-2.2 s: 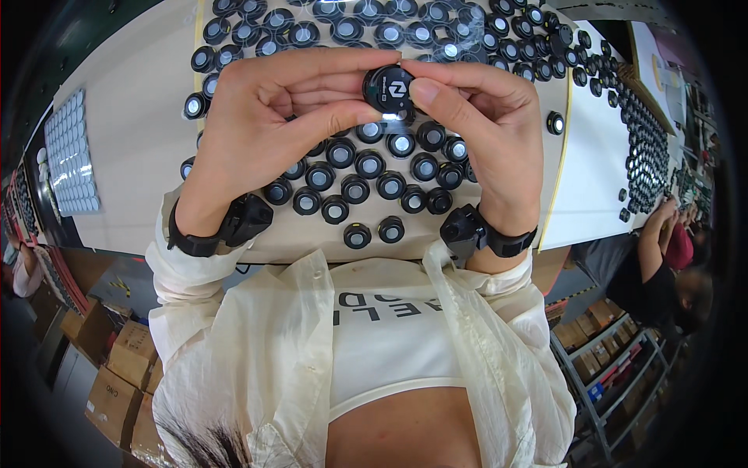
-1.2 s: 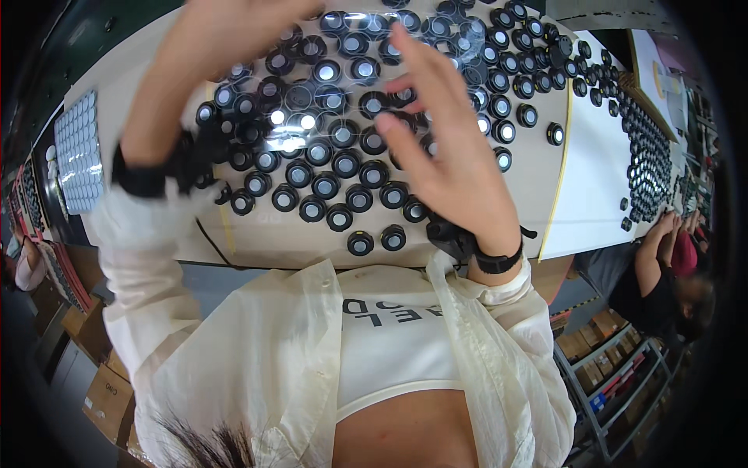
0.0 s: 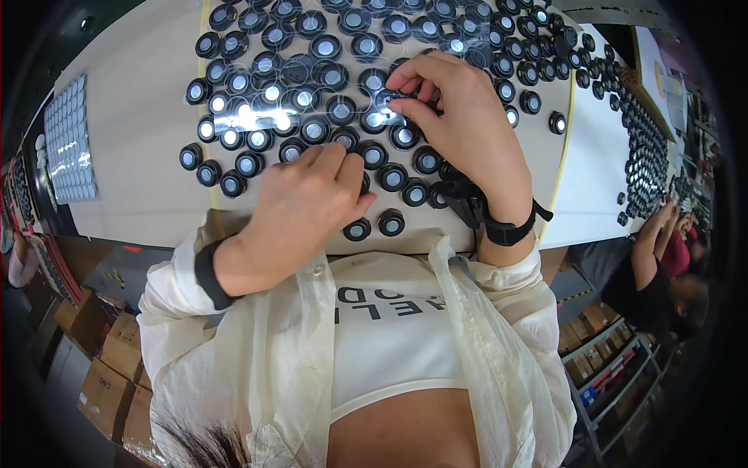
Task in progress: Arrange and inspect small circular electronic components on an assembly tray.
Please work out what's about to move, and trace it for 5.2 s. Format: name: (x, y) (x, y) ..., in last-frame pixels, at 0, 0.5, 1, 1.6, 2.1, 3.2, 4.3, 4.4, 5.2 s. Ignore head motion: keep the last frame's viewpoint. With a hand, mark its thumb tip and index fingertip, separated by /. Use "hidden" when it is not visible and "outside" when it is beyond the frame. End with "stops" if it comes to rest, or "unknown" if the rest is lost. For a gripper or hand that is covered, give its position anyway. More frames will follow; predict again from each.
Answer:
round black casing: (363, 183) (355, 97) (354, 89) (382, 46) (395, 64) hidden hidden hidden hidden
round black logo label: hidden hidden (428, 96) (414, 71) (403, 67) hidden hidden hidden hidden
round black casing: (372, 154) (372, 154) (372, 154) (372, 154) (372, 154) (372, 154) (372, 154) (372, 154) (391, 95)
round black logo label: hidden hidden hidden hidden hidden hidden (454, 143) (459, 144) (447, 119)
clear plastic backing sheet: (339, 64) (351, 45) (348, 39) (354, 28) (354, 28) (354, 28) (347, 65) (350, 64) (353, 39)
left hand: (362, 201)/(340, 172) (354, 111)/(376, 70) (359, 110)/(386, 67) (365, 75)/(387, 23) (378, 98)/(386, 40) outside (402, 93)/(454, 75) (403, 94)/(458, 76) (377, 80)/(407, 81)
right hand: (399, 105)/(399, 82) (401, 85)/(400, 75) (439, 118)/(447, 102) (431, 77)/(430, 52) (419, 72)/(417, 52) (434, 73)/(432, 17) (466, 152)/(476, 140) (469, 155)/(479, 142) (457, 135)/(469, 101)

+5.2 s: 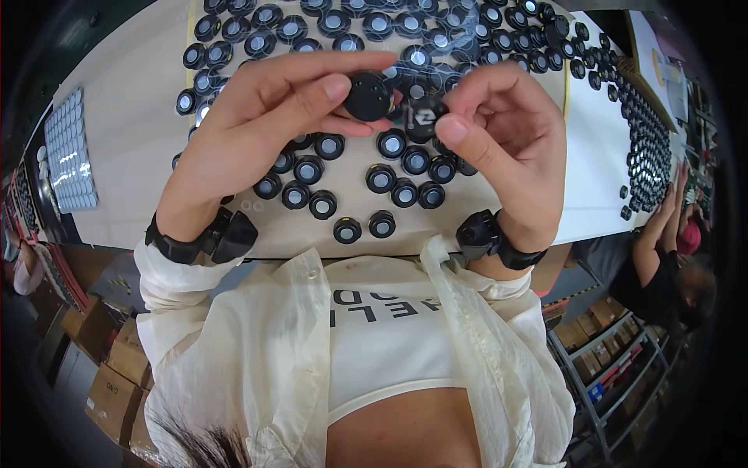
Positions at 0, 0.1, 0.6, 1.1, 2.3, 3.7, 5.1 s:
round black casing: (367, 96) (376, 92) (394, 86) (393, 86) (385, 75) hidden hidden
round black logo label: (425, 117) (419, 105) (410, 91) (402, 87) (393, 75) hidden hidden
round black casing: (381, 178) (381, 178) (381, 178) (381, 178) (381, 178) (381, 178) (388, 103)
clear plastic backing sheet: (333, 41) (333, 41) (333, 41) (333, 41) (333, 41) (327, 64) (325, 56)
left hand: (349, 81)/(385, 80) (353, 69)/(391, 57) (382, 122)/(403, 57) (371, 119)/(392, 56) (365, 101)/(383, 47) (418, 102)/(449, 57) (367, 120)/(392, 78)
right hand: (437, 133)/(449, 97) (432, 123)/(443, 78) (424, 104)/(429, 77) (418, 98)/(419, 76) (407, 90)/(407, 63) (465, 87)/(468, 75) (428, 113)/(438, 93)

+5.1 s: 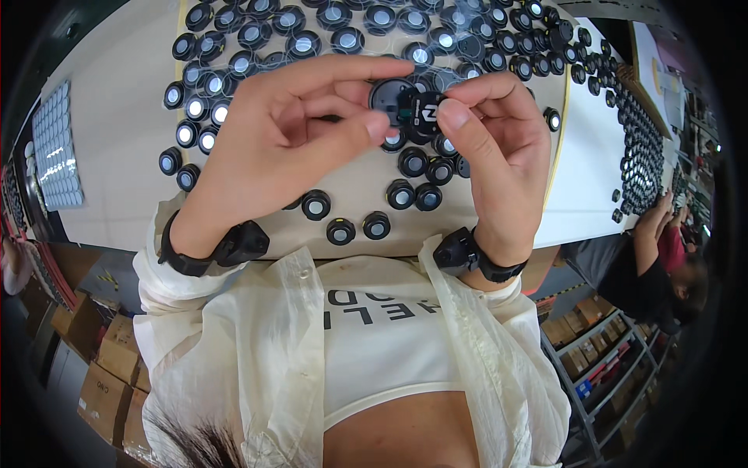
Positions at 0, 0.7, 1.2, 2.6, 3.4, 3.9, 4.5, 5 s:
round black logo label: (427, 113) (408, 109) (400, 106) hidden hidden hidden hidden hidden
round black casing: (393, 139) (393, 139) (393, 139) (393, 139) (393, 139) (393, 139) (390, 114) (387, 88)
round black logo label: hidden hidden hidden (451, 120) (450, 122) (450, 143) (436, 130) (431, 100)
clear plastic backing sheet: (327, 49) (327, 49) (327, 49) (329, 54) (325, 60) (320, 63) (332, 73) (332, 73)
left hand: (370, 119)/(396, 76) (372, 140)/(399, 71) (370, 133)/(398, 72) (413, 102)/(459, 58) (428, 107)/(459, 59) (423, 107)/(457, 62) (394, 173)/(367, 153) (362, 121)/(382, 51)
right hand: (435, 115)/(445, 94) (420, 113)/(430, 92) (408, 109)/(414, 96) (457, 113)/(461, 106) (465, 124)/(470, 103) (472, 139)/(477, 129) (458, 134)/(467, 120) (457, 106)/(454, 78)

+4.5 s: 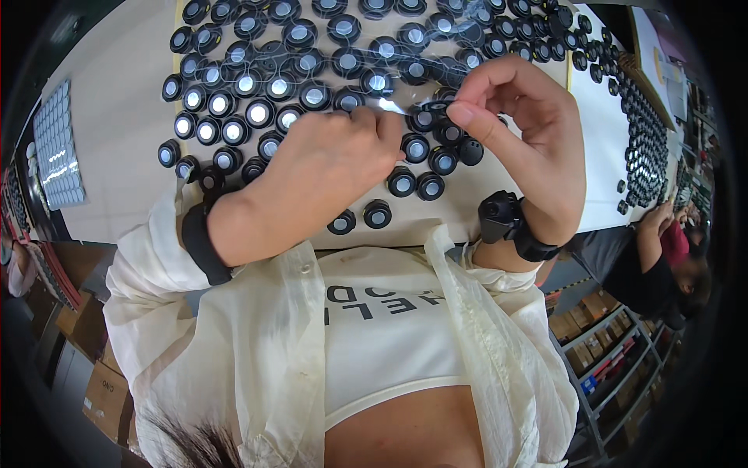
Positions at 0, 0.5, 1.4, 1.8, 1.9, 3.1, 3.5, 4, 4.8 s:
round black casing: (388, 98) (382, 69) (387, 79) (387, 70) (384, 64) hidden hidden hidden hidden
round black logo label: (435, 113) (427, 80) (397, 81) (395, 71) (390, 65) hidden hidden hidden hidden
clear plastic backing sheet: (327, 58) (327, 58) (327, 58) (327, 58) (327, 58) outside (109, 247) (234, 204) hidden
left hand: (394, 161)/(366, 141) (357, 105)/(377, 34) (362, 107)/(380, 45) (364, 98)/(379, 42) (364, 94)/(378, 40) outside (140, 289)/(131, 280) (209, 226)/(205, 236) (68, 167)/(70, 170)
right hand: (457, 117)/(467, 103) (455, 86)/(451, 59) (417, 89)/(420, 65) (408, 83)/(409, 53) (405, 79)/(408, 51) (474, 72)/(498, 23) (501, 68)/(508, 27) (460, 82)/(468, 31) (484, 119)/(491, 67)

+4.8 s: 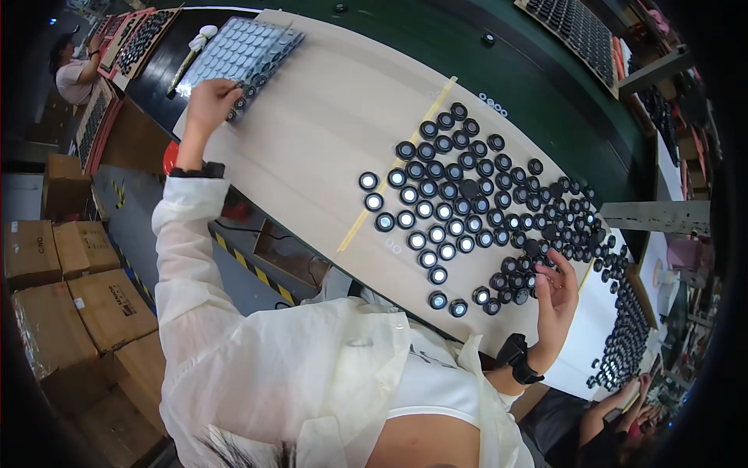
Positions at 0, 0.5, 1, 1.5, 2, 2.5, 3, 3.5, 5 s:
clear sheet of round labels: (243, 63) (204, 40) (343, 93) (345, 80) (353, 67) (363, 87) (357, 95) (358, 94) (361, 77)
left hand: (240, 88)/(235, 90) (181, 29)/(181, 27) (410, 112)/(411, 106) (317, 133)/(333, 115) (341, 124)/(355, 109) (342, 113)/(323, 97) (346, 111)/(368, 90) (308, 117)/(307, 107) (325, 103)/(361, 108)
right hand: (538, 277)/(552, 252) (555, 297)/(572, 255) (413, 138)/(420, 63) (422, 113)/(412, 101) (404, 113)/(396, 106) (417, 103)/(419, 87) (403, 106)/(377, 71) (406, 112)/(376, 103) (405, 95)/(378, 99)

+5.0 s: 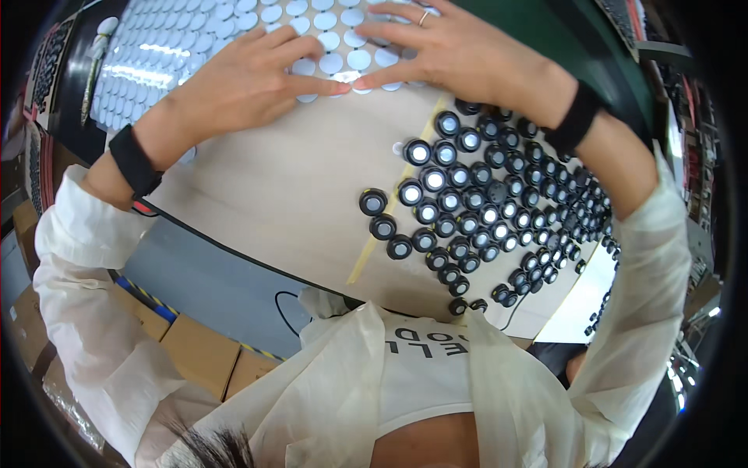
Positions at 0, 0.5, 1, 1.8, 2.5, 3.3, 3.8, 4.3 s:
clear sheet of round labels: (333, 41) outside (591, 365) (525, 253) (538, 252) stops
round black casing: hidden hidden hidden (559, 145) (558, 145) (564, 215) (564, 223) (565, 226)
round black logo label: hidden hidden hidden (565, 201) (595, 249) (576, 234) stops
left hand: (281, 85)/(338, 86) (193, 3)/outside unknown
right hand: (406, 63)/(366, 73) outside unknown

